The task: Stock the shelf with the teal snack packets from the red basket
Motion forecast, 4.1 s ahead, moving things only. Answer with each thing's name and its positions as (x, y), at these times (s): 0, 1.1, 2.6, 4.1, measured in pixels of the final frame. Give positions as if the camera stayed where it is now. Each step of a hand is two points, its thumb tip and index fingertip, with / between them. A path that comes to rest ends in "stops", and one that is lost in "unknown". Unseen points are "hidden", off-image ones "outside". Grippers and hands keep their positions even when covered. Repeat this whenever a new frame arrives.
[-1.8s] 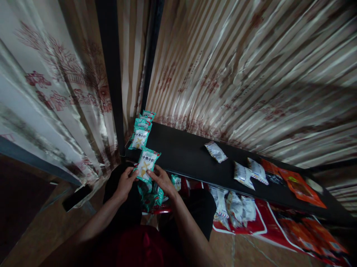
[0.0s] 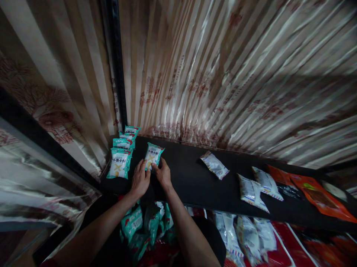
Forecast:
teal snack packet: (152, 156) (146, 137) (143, 139) (143, 139)
left hand: (148, 170)/(148, 161) (147, 148)/(146, 143) (119, 181)/(117, 169) (116, 184)/(112, 171)
right hand: (153, 164)/(157, 156) (148, 143)/(151, 139) (122, 174)/(124, 167) (126, 168)/(127, 160)

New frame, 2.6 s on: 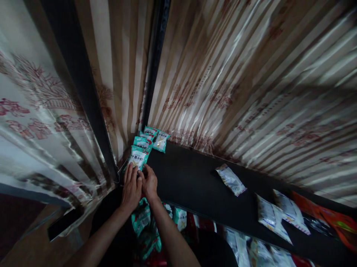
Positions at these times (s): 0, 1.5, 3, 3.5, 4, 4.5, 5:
teal snack packet: hidden hidden (162, 235) (165, 234) (166, 226) stops
left hand: (139, 178)/(138, 166) (136, 180)/(134, 167) outside outside (160, 231)/(162, 227) (162, 233)/(161, 222) (160, 237)/(160, 224)
right hand: (141, 171)/(143, 165) (144, 166)/(145, 159) outside (165, 263)/(166, 259) (165, 236)/(167, 235) (168, 238)/(171, 235) unknown

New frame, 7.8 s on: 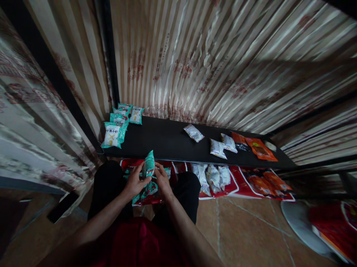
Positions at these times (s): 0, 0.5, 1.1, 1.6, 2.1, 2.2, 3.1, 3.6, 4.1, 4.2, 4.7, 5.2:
teal snack packet: (148, 168) (150, 168) (148, 166) (147, 164) (142, 164) (142, 166) (141, 170) (143, 168) (140, 170) (140, 169) (138, 169) (136, 166)
left hand: (149, 176)/(146, 163) (140, 183)/(153, 170) (142, 177)/(135, 163) (145, 172)/(139, 165) (138, 169)/(136, 165) (138, 170)/(136, 164) (137, 167)/(133, 159) (135, 166)/(131, 165) (132, 162)/(137, 163) (132, 161)/(138, 162) (137, 161)/(138, 161) (136, 158)/(136, 158)
right hand: (155, 167)/(153, 164) (156, 166)/(151, 165) (155, 162)/(153, 162) (155, 163)/(151, 164) (160, 165)/(156, 167) (161, 165)/(158, 167) (152, 173)/(151, 174) (148, 174)/(149, 171) (144, 182)/(144, 171) (142, 184)/(142, 172) (141, 188)/(136, 176) (141, 166)/(145, 159)

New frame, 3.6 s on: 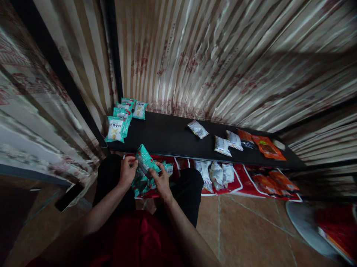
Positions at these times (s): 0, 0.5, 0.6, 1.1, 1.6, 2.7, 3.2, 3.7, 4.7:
teal snack packet: (146, 162) (143, 164) (143, 164) (140, 163) (139, 160) (143, 139) (143, 133) (143, 127) (142, 116)
left hand: (138, 160)/(134, 159) (135, 156)/(139, 157) (135, 155)/(141, 156) (140, 155)/(141, 155) (139, 153)/(139, 153) (140, 143)/(137, 139) (138, 137)/(136, 133) (139, 131)/(137, 127) (139, 127)/(137, 117)
right hand: (151, 169)/(152, 166) (146, 177)/(147, 165) (145, 178)/(145, 166) (144, 182)/(139, 170) (144, 161)/(147, 154) (144, 141)/(145, 141) (144, 134)/(145, 134) (144, 129)/(145, 129) (142, 119)/(143, 119)

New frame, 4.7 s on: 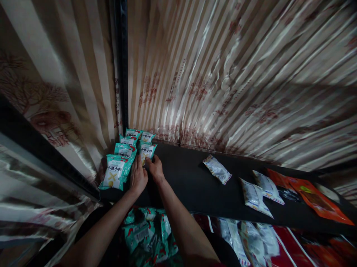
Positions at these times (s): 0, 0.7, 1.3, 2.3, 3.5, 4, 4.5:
teal snack packet: hidden hidden hidden hidden (144, 230) (146, 231) (152, 245)
left hand: (142, 169)/(141, 155) (143, 168)/(143, 153) (144, 166)/(142, 153) (150, 210)/(156, 197) (134, 244)/(137, 231) (137, 244)/(140, 228) (142, 255)/(149, 236)
right hand: (147, 158)/(148, 156) (149, 153)/(150, 151) (145, 152)/(146, 150) (158, 197)/(153, 189) (145, 246)/(146, 233) (157, 237)/(156, 231) (162, 237)/(158, 237)

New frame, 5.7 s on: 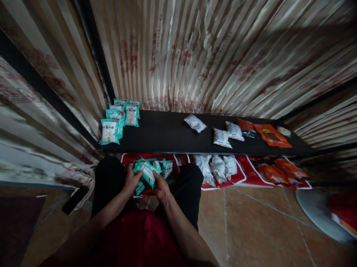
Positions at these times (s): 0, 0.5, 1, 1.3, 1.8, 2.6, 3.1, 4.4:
left hand: (141, 170)/(134, 163) (141, 170)/(141, 170) (140, 171)/(140, 172) (140, 170)/(141, 172) (140, 172)/(140, 173) (138, 171)/(139, 172) (137, 168)/(139, 171) (141, 165)/(141, 166)

